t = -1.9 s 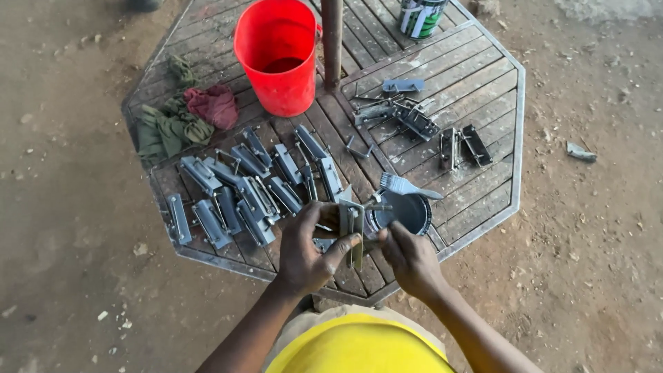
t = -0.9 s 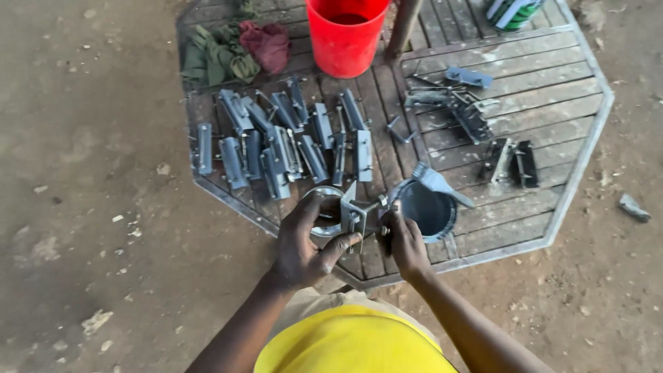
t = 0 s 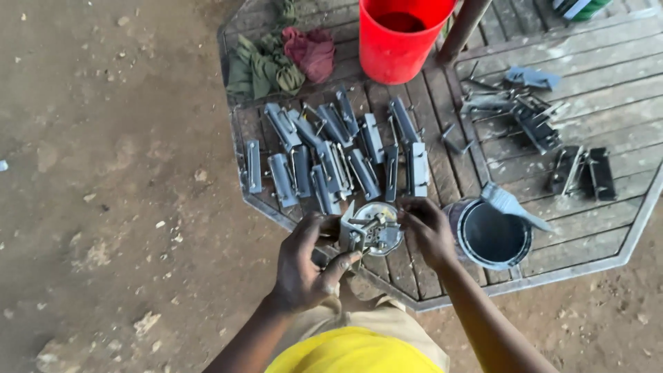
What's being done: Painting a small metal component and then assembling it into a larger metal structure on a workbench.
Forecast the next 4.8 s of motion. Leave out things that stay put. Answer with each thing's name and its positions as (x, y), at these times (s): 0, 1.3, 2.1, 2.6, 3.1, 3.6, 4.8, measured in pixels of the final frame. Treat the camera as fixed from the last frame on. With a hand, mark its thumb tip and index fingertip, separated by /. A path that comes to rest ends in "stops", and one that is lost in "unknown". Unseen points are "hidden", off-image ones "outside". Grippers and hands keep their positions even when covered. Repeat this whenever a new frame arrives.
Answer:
grey metal bracket with bolts: (355, 233) (409, 252) (416, 260) (417, 256) (415, 248) (418, 243) (322, 242)
left hand: (355, 253)/(342, 224) (410, 278)/(399, 235) (418, 283)/(407, 247) (420, 278)/(409, 242) (419, 267)/(409, 233) (421, 264)/(409, 228) (307, 243)/(307, 242)
right hand: (398, 216)/(398, 205) (455, 247)/(448, 271) (466, 264)/(456, 274) (483, 250)/(457, 269) (466, 252)/(462, 248) (473, 242)/(456, 262) (377, 246)/(382, 242)

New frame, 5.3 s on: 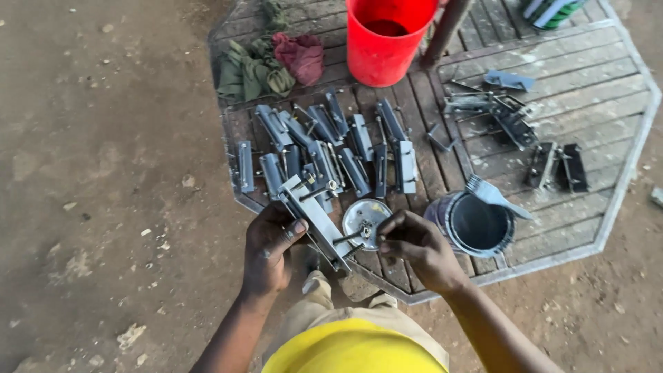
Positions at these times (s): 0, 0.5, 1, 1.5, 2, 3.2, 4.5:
grey metal bracket with bolts: (316, 223) (348, 225) (355, 228) (360, 227) (362, 224) (363, 226) (379, 224)
left hand: (307, 217)/(302, 212) (345, 222)/(335, 214) (346, 220)/(342, 212) (348, 218)/(346, 213) (352, 211)/(347, 209) (353, 218)/(348, 210) (387, 247)/(363, 213)
right hand: (381, 250)/(384, 232) (398, 267)/(398, 253) (401, 269)/(399, 266) (411, 260)/(406, 276) (410, 263)/(408, 258) (397, 271)/(403, 264) (513, 200)/(447, 176)

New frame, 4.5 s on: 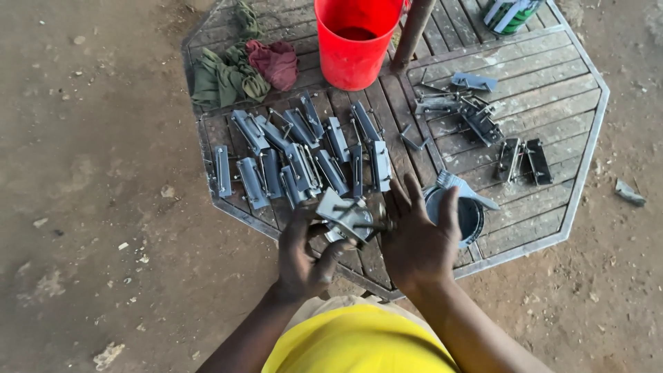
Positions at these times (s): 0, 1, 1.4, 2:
grey metal bracket with bolts: (345, 217) (341, 217) (325, 208) (314, 202)
left hand: (354, 238)/(329, 207) (354, 238)/(327, 209) (331, 227)/(310, 203) (320, 219)/(303, 195)
right hand: (464, 185)/(410, 169) (448, 168)/(396, 156) (451, 161)/(406, 157) (387, 208)/(370, 194)

